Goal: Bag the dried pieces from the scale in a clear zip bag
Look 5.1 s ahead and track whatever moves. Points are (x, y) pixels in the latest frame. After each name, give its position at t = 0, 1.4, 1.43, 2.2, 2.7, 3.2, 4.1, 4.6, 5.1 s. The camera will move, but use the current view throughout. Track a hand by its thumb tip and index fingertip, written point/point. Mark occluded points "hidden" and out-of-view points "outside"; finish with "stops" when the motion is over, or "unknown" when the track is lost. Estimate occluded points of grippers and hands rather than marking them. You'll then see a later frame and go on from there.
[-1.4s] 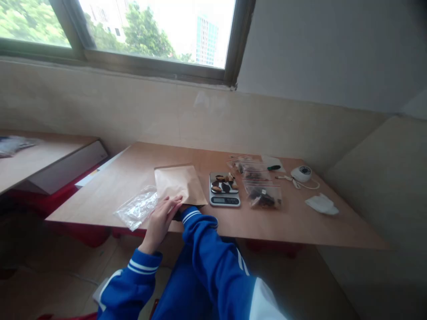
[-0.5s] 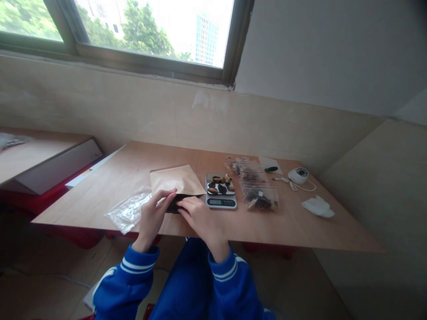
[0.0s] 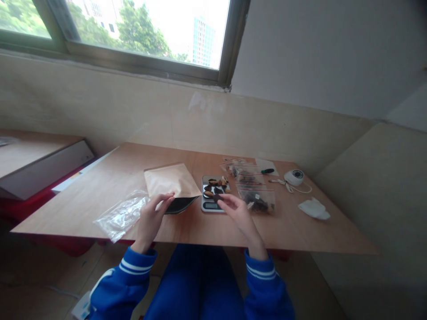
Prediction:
brown kraft paper pouch: (171, 184) (170, 185) (171, 186) (173, 189) (173, 188) (173, 189) (173, 174) stops
clear zip bag with red seal: (121, 216) (121, 216) (121, 216) (121, 216) (121, 216) (121, 216) (121, 216) (121, 216) (144, 214)
left hand: (173, 200)/(172, 200) (169, 202)/(170, 200) (169, 203)/(170, 201) (175, 213)/(175, 208) (173, 212)/(173, 207) (170, 207)/(169, 205) (170, 190)/(170, 189) (144, 215)/(144, 209) (151, 216)/(149, 213)
right hand: (218, 201)/(216, 196) (168, 210)/(162, 208) (166, 209)/(160, 206) unknown

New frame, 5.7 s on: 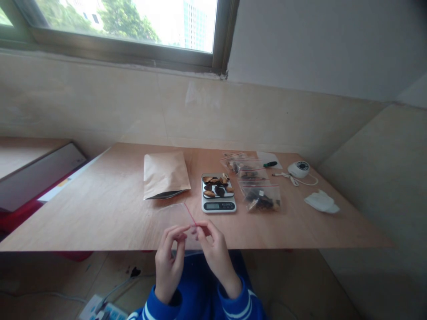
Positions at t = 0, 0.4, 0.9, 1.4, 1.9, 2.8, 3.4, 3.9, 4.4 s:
clear zip bag with red seal: (177, 224) (187, 227) (194, 224) (184, 197) (197, 212) (202, 217) (203, 218) (196, 221) (192, 223)
bunch of dark dried pieces: (218, 191) (218, 191) (218, 191) (218, 191) (219, 189) (226, 182) (202, 204) (195, 230) (190, 234)
left hand: (180, 237)/(186, 228) (190, 241)/(191, 224) (175, 221)/(177, 208) (179, 193)/(177, 192) (184, 203)/(182, 205) (191, 207)/(189, 206) (193, 211)/(190, 208) (185, 211)/(180, 207) (179, 214)/(175, 212)
right hand: (199, 227)/(193, 226) (199, 232)/(199, 233) (218, 221)/(218, 223) (220, 191)/(225, 178) (219, 191)/(220, 182) (224, 185)/(225, 184) (204, 205)/(202, 194) (205, 193)/(209, 177) (216, 190)/(212, 183)

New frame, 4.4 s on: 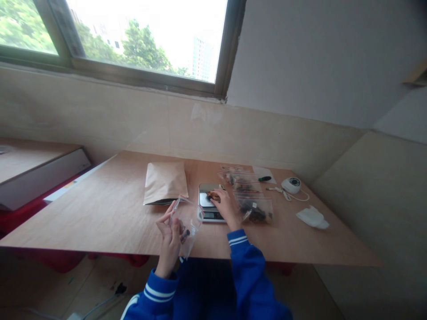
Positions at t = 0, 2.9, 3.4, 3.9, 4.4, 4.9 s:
clear zip bag with red seal: (187, 228) (186, 234) (185, 234) (185, 234) (202, 229) (199, 241)
bunch of dark dried pieces: (185, 234) (182, 243) (182, 245) (181, 247) (201, 245) (192, 258)
bunch of brown dried pieces: (213, 196) hidden hidden hidden hidden (209, 249)
small dark dried bits: hidden (211, 195) (211, 192) (181, 223) hidden hidden
right hand: (212, 200)/(209, 193) (211, 198)/(209, 195) (214, 193)/(211, 190) (196, 215)/(191, 206) (213, 223)/(210, 209) (223, 223)/(210, 219)

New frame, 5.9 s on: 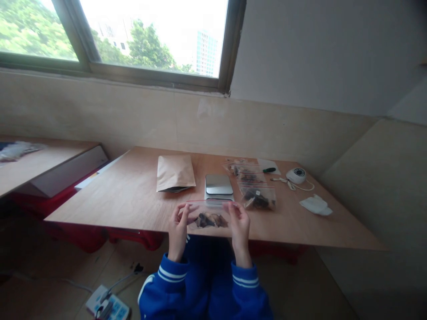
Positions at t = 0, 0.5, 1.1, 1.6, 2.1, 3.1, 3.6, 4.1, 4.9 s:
left hand: (190, 205)/(190, 206) (188, 203)/(191, 204) (191, 198)/(192, 197) (192, 203)/(192, 204) (198, 206)/(195, 205) (193, 205)/(192, 205) (197, 207)/(195, 207) (197, 208)/(197, 207) (202, 210)/(201, 207)
right hand: (230, 205)/(229, 204) (235, 204)/(228, 203) (238, 201)/(234, 201) (238, 203)/(235, 202) (233, 203)/(229, 201) (236, 205)/(234, 202) (231, 207)/(228, 204) (231, 208)/(229, 207) (227, 209)/(224, 205)

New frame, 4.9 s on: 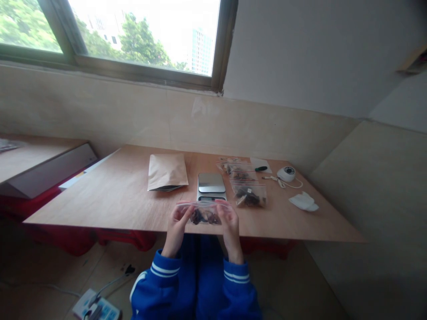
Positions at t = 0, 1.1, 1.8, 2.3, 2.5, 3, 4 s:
left hand: (193, 207)/(193, 204) (193, 209)/(192, 205) (192, 209)/(192, 208) (197, 207)/(197, 210) (199, 210)/(198, 208) (201, 211)/(202, 213) (202, 209)/(202, 209)
right hand: (218, 206)/(216, 202) (215, 207)/(214, 207) (209, 212)/(208, 212) (214, 211)/(214, 214) (212, 212)/(211, 210) (209, 210)/(208, 211) (205, 208)/(204, 210)

